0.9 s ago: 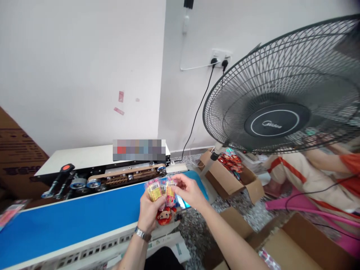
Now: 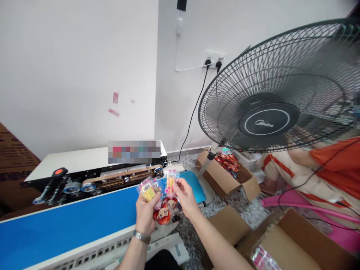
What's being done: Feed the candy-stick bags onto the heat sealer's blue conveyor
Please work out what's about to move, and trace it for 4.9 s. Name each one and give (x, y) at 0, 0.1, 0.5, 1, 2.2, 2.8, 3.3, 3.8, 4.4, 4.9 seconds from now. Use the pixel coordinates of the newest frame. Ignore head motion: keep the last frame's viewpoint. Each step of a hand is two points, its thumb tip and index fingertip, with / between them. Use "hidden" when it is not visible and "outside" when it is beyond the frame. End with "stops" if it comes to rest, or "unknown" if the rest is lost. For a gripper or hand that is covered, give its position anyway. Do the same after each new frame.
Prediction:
first bunch of candy-stick bags: (155, 201) (152, 200) (151, 197) (152, 201) (155, 197) (157, 199) (158, 203) (156, 202) (156, 201) (160, 210)
yellow-pink candy-stick bag with cartoon girl: (170, 191) (174, 187) (165, 186) (115, 205) hidden hidden hidden hidden hidden hidden
yellow-pink candy-stick bag with cartoon girl: hidden hidden hidden (174, 186) (80, 215) (80, 215) hidden hidden hidden hidden
pink candy-stick bag with cartoon girl: hidden hidden hidden hidden (167, 186) (103, 208) (103, 208) hidden hidden hidden
yellow-pink candy-stick bag with cartoon girl: hidden hidden hidden hidden hidden hidden hidden (164, 198) (164, 189) (105, 207)
left hand: (160, 193)/(155, 187) (157, 192)/(152, 187) (154, 192)/(151, 187) (157, 193)/(153, 189) (156, 192)/(152, 186) (159, 195)/(156, 189) (162, 197)/(159, 192) (160, 193)/(156, 189) (154, 189)/(154, 184) (163, 197)/(164, 193)
right hand: (174, 184)/(173, 184) (176, 178)/(175, 177) (164, 178)/(164, 171) (176, 176)/(175, 177) (166, 176)/(166, 173) (163, 191)/(163, 180) (163, 190)/(162, 190) (164, 191)/(165, 189) (163, 177)/(163, 170) (160, 193)/(154, 189)

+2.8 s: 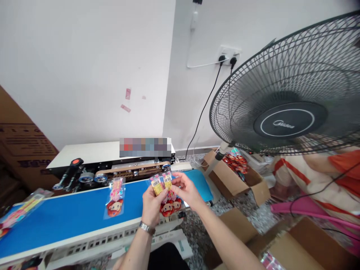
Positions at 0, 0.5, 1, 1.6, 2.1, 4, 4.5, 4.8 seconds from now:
first bunch of candy-stick bags: (166, 194) (167, 197) (165, 196) (165, 195) (169, 204) hidden hidden hidden
yellow-pink candy-stick bag with cartoon girl: hidden hidden (173, 193) (172, 184) (118, 197) hidden hidden hidden
left hand: (168, 189)/(164, 184) (171, 192)/(167, 187) (169, 188)/(164, 184) (163, 184)/(162, 179) (172, 192)/(173, 189) (165, 230)/(161, 220) unknown
right hand: (172, 186)/(171, 176) (172, 185)/(170, 185) (173, 187)/(173, 184) (171, 173)/(172, 166) (169, 188)/(164, 184) outside outside unknown

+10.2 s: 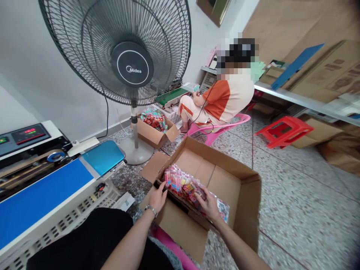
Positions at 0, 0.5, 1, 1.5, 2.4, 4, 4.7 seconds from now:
second bunch of candy-stick bags: (188, 189) (186, 185) (183, 182) (186, 176) (133, 174) (40, 191) outside
left hand: (165, 190)/(164, 182) (166, 188)/(162, 178) (166, 186)/(164, 177) (181, 182)/(175, 163) (116, 167)/(130, 160) (34, 187)/(36, 179) outside
right hand: (196, 193)/(197, 186) (196, 187)/(196, 180) (193, 187)/(193, 181) (189, 173)/(185, 165) (125, 160)/(122, 151) (47, 170)/(62, 159) unknown

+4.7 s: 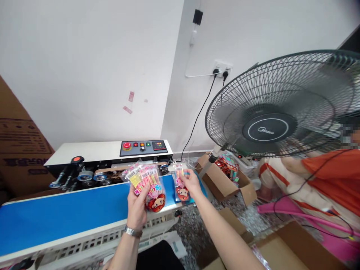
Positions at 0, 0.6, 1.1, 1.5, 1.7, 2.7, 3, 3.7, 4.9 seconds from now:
second bunch of candy-stick bags: (147, 187) (152, 190) (152, 189) (155, 192) (155, 191) (146, 190) (146, 190) (154, 194) (152, 192)
pink candy-stick bag with cartoon girl: hidden hidden hidden hidden hidden (176, 184) (175, 182) (115, 196) hidden
left hand: (149, 184)/(142, 177) (155, 186)/(147, 178) (159, 188)/(148, 179) (161, 192)/(150, 180) (161, 193)/(149, 180) (154, 187)/(142, 180) (154, 186)/(142, 179) (162, 195)/(152, 181) (159, 188)/(151, 180)

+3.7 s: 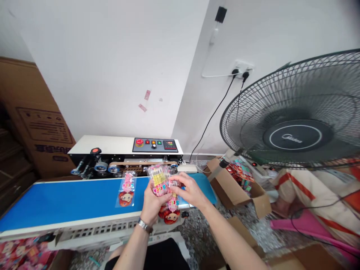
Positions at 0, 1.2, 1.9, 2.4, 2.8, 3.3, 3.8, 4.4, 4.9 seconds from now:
second bunch of candy-stick bags: (164, 192) (162, 190) (156, 189) (156, 186) (158, 187) (166, 186) (165, 188) (167, 193) (168, 194)
orange-pink candy-stick bag with cartoon girl: hidden (173, 194) (184, 183) (149, 185) (105, 189) (105, 189) hidden hidden hidden
orange-pink candy-stick bag with cartoon girl: hidden hidden hidden (174, 189) (180, 182) (140, 187) (140, 187) (140, 187) hidden
left hand: (172, 193)/(162, 179) (170, 187)/(161, 178) (162, 184)/(153, 179) (164, 184)/(156, 177) (166, 186)/(157, 177) (171, 190)/(160, 174) (167, 184)/(160, 176) (172, 190)/(164, 176) (173, 192)/(165, 175)
right hand: (172, 187)/(169, 180) (178, 186)/(178, 183) (187, 172)/(185, 171) (174, 183)/(175, 182) (180, 172)/(182, 170) (168, 181)/(173, 170) (169, 184)/(172, 180) (177, 183)/(175, 175) (177, 185)/(174, 177)

